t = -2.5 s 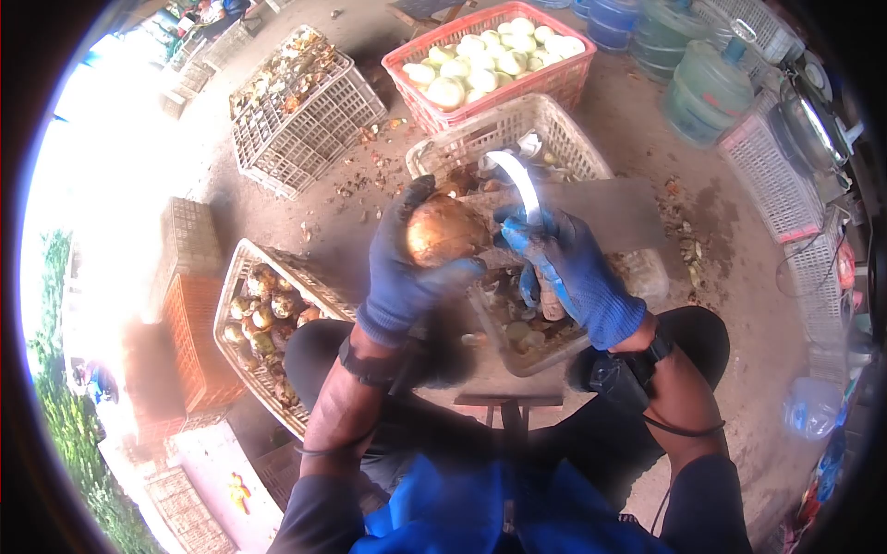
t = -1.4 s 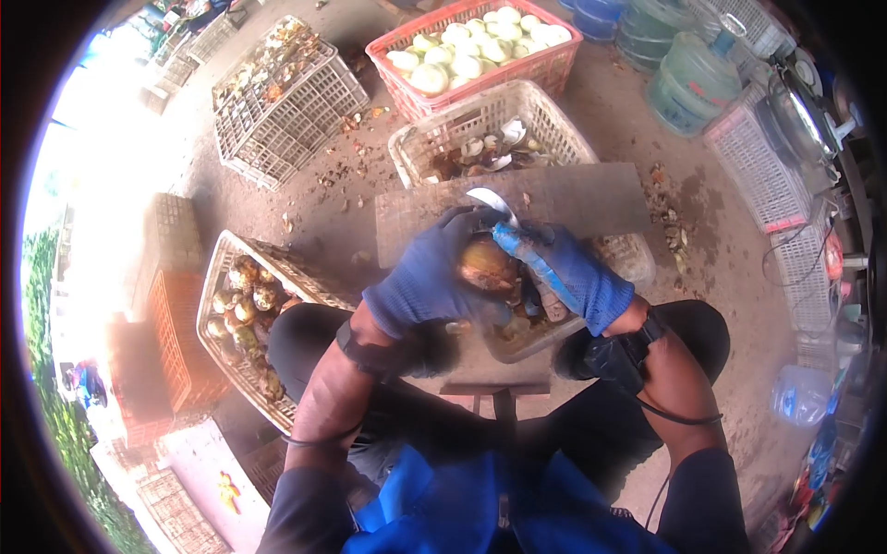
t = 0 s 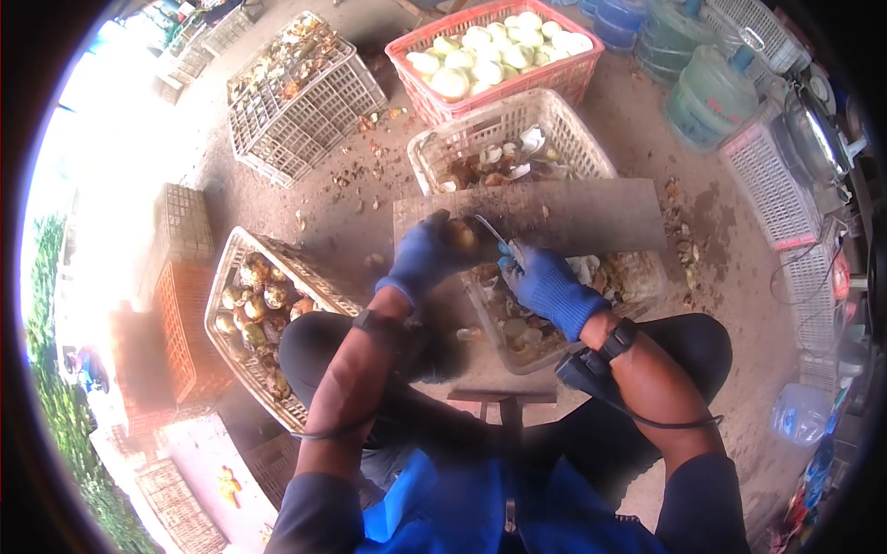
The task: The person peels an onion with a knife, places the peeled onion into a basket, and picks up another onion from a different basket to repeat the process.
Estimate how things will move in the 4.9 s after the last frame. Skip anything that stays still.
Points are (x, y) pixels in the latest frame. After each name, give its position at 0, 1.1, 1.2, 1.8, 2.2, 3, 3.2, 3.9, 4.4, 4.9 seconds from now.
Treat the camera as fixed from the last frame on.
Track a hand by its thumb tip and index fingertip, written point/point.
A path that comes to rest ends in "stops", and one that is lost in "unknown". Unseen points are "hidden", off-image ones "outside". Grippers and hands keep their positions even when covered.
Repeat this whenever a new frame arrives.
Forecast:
curved knife with blue-wrapped handle: (504, 247) (480, 254) (480, 254) (477, 254) (473, 253) (470, 248) (482, 257) (551, 224) (544, 227) (546, 238)
golden-skinned onion: (462, 238) (447, 236) (447, 236) (446, 235) (444, 234) (447, 237) (446, 236) (457, 215) (486, 221) (473, 221)
left hand: (478, 257)/(450, 218) (460, 254)/(440, 225) (460, 258)/(445, 227) (462, 252)/(443, 233) (461, 251)/(444, 240) (467, 249)/(444, 231) (470, 248)/(450, 231) (457, 228)/(466, 192) (469, 226)/(493, 192) (473, 228)/(477, 201)
right hand: (505, 264)/(509, 251) (477, 266)/(488, 254) (476, 265)/(487, 252) (477, 272)/(488, 258) (469, 266)/(483, 257) (480, 260)/(484, 262) (494, 280)/(501, 281) (521, 248)/(534, 227) (515, 251)/(523, 244) (524, 269)/(530, 258)

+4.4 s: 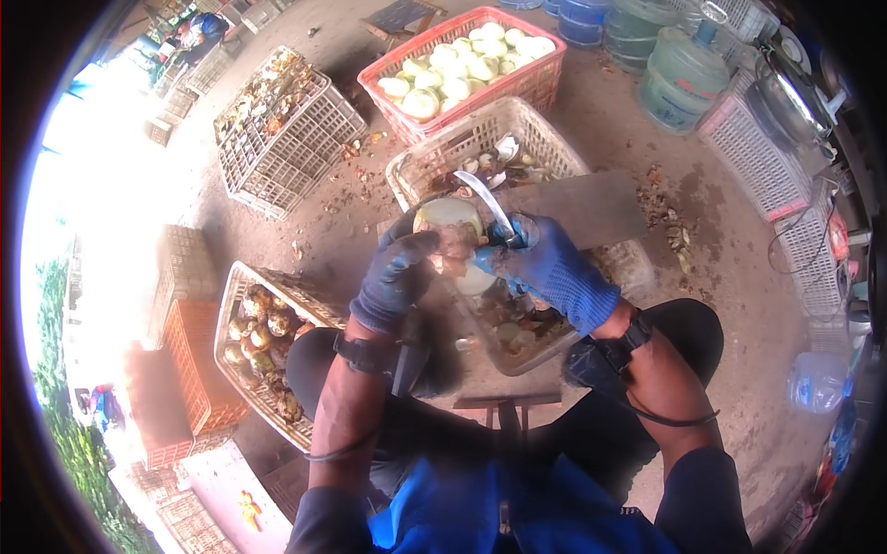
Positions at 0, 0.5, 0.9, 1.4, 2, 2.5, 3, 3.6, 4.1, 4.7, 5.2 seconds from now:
curved knife with blue-wrapped handle: (507, 231) (508, 242) (526, 222) (496, 240) (476, 246) (506, 201) (494, 216) (500, 213) (518, 199) (523, 209) (522, 215)
golden-skinned onion: (448, 233) (438, 234) (411, 216) (431, 227) (421, 217) (423, 207) (448, 225) (454, 232) (434, 232) (454, 221) (457, 220)
left hand: (430, 240)/(454, 205) (438, 240)/(442, 215) (361, 204)/(417, 183) (436, 245)/(446, 227) (381, 208)/(420, 187) (415, 202)/(423, 181) (446, 226)/(453, 206) (444, 227)/(458, 215) (394, 226)/(438, 200) (424, 205)/(459, 201) (470, 228)/(446, 201)
right hand: (481, 257)/(490, 250) (489, 273)/(497, 262) (501, 240)/(519, 239) (485, 255)/(490, 261) (467, 269)/(461, 267) (473, 231)/(480, 206) (472, 248)/(489, 223) (481, 233)/(495, 218) (498, 201)/(484, 200) (492, 226)/(483, 202) (492, 236)/(483, 211)

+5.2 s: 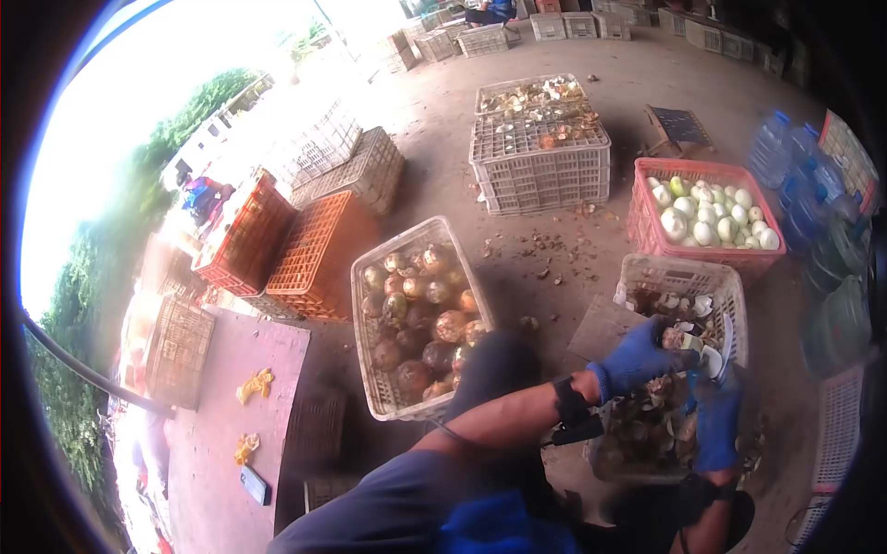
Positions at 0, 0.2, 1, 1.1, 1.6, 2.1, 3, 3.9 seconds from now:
curved knife with blue-wrapped handle: (719, 374) (714, 371) (713, 377) (718, 374) (726, 383) (715, 394) (721, 392) (706, 397)
golden-skinned onion: (682, 346) (679, 350) (676, 361) (678, 368) (676, 364) (679, 378) stops
left hand: (691, 360)/(680, 327) (695, 365)/(691, 334) (684, 370)/(686, 348) (683, 370)/(688, 351) (675, 359)/(688, 348) (677, 403)/(691, 358) (678, 380)/(695, 366) (681, 394)/(689, 367)
right hand: (695, 374)/(699, 352) (691, 377)/(692, 361) (690, 379)/(695, 365) (694, 378)/(695, 366) (709, 376)/(706, 368) (691, 397)/(691, 393) (702, 391)/(699, 380) (688, 398)/(690, 383)

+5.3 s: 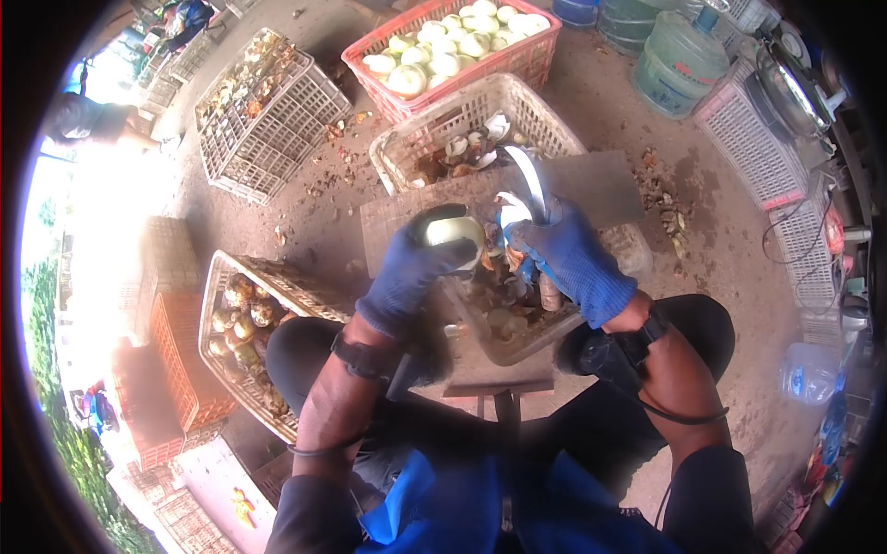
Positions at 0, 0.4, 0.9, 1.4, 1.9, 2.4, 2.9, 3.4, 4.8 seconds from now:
curved knife with blue-wrapped handle: (541, 215) (535, 235) (521, 236) (519, 233) (530, 215) (538, 213) (527, 225) (542, 214) (524, 276)
golden-skinned onion: (453, 241) (440, 229) (463, 245) (465, 248) (464, 234) (457, 230) (466, 236) (431, 217) (380, 194)
left hand: (471, 246)/(464, 210) (453, 238)/(450, 199) (478, 263)/(478, 213) (490, 273)/(482, 216) (474, 243)/(458, 203) (477, 241)/(467, 204) (487, 264)/(473, 210) (429, 217)/(438, 188) (378, 188)/(387, 179)
right hand: (502, 229)/(509, 227) (501, 262)/(522, 252) (495, 255)/(497, 245) (495, 251)/(494, 240) (503, 230)/(500, 223) (511, 227)/(510, 219) (493, 254)/(496, 231) (509, 238)/(512, 228) (531, 281)/(537, 271)

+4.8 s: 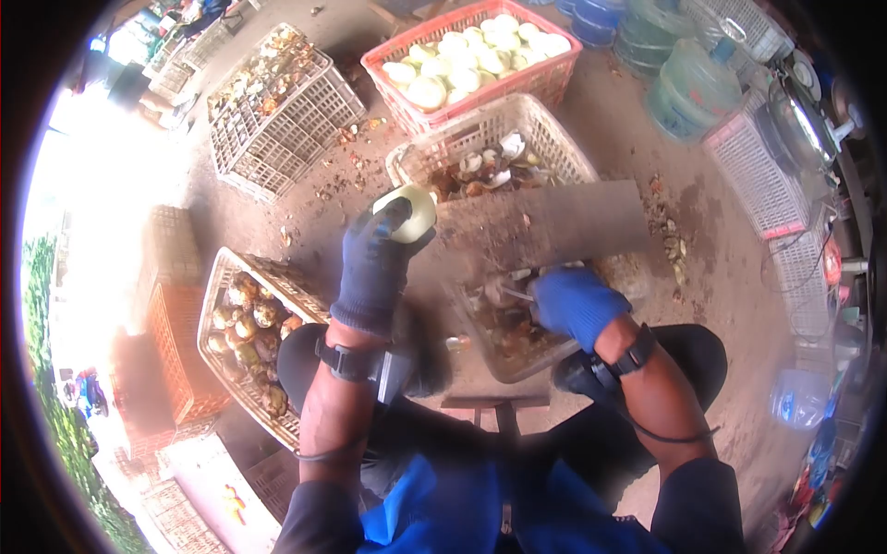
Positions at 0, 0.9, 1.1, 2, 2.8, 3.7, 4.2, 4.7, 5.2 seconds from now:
curved knife with blue-wrapped handle: (534, 299) hidden hidden (478, 309) (458, 298) (438, 301) (436, 295) (426, 286) (460, 262)
golden-skinned onion: (405, 215) (482, 67) (506, 35) hidden hidden hidden hidden hidden hidden
mottled brown onion: (243, 289) (243, 289) (243, 289) (243, 289) (243, 289) (238, 279) (240, 277) (233, 280) (297, 255)
left hand: (404, 210)/(412, 200) (490, 63)/(491, 53) (483, 25)/(479, 17) (286, 378)/(289, 383) (251, 300)/(238, 311) (248, 276)/(250, 282) (243, 268)/(248, 269) (243, 281)/(242, 273) (307, 285)/(291, 229)
right hand: (540, 305)/(546, 295) (536, 319)/(540, 311) (534, 314)/(539, 305) (478, 320)/(471, 295) (462, 312)/(456, 287) (449, 320)/(438, 294) (444, 316)/(441, 290) (437, 306)/(429, 282) (473, 291)/(462, 256)

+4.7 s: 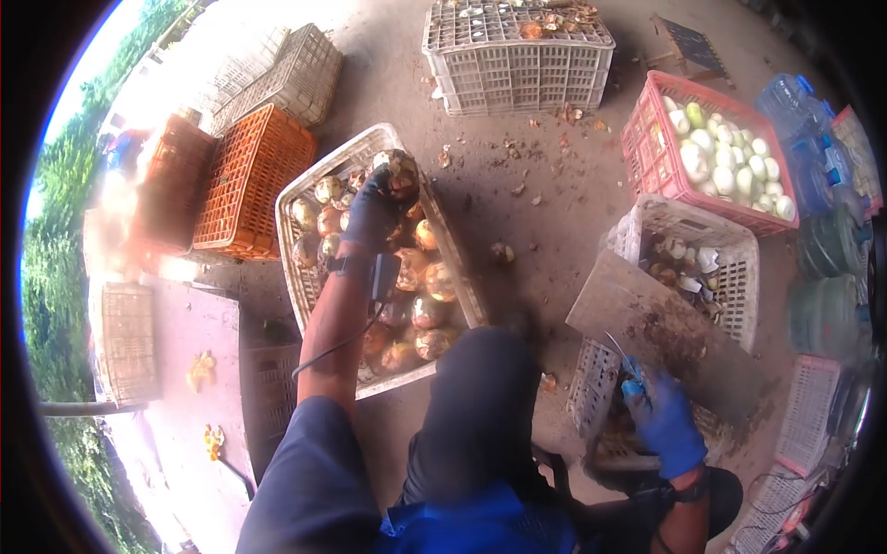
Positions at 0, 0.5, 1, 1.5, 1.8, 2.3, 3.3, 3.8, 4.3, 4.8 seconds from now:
curved knife with blue-wrapped handle: (631, 367) (699, 394) (720, 425) (698, 417) (693, 410) (691, 411) (725, 434) (747, 416) (714, 406) (739, 410)
mottled brown onion: (396, 176) (592, 270) (693, 362) (687, 366) (690, 370) (704, 398) (691, 434) (719, 432) (706, 356) (721, 382)
left hand: (410, 186)/(411, 175) (579, 314)/(599, 230) (683, 388)/(702, 325) (675, 383)/(700, 333) (679, 385)/(705, 338) (701, 427)/(707, 371) (673, 468)/(702, 410) (710, 450)/(728, 409) (702, 373)/(711, 354) (717, 400)/(726, 380)
right hand: (630, 394)/(635, 365) (687, 421)/(703, 390) (705, 446)/(722, 428) (686, 440)/(702, 423) (681, 431)/(695, 420) (681, 426)/(697, 412) (700, 451)/(718, 419) (728, 423)/(724, 416) (694, 412)/(692, 405) (727, 409)/(718, 407)

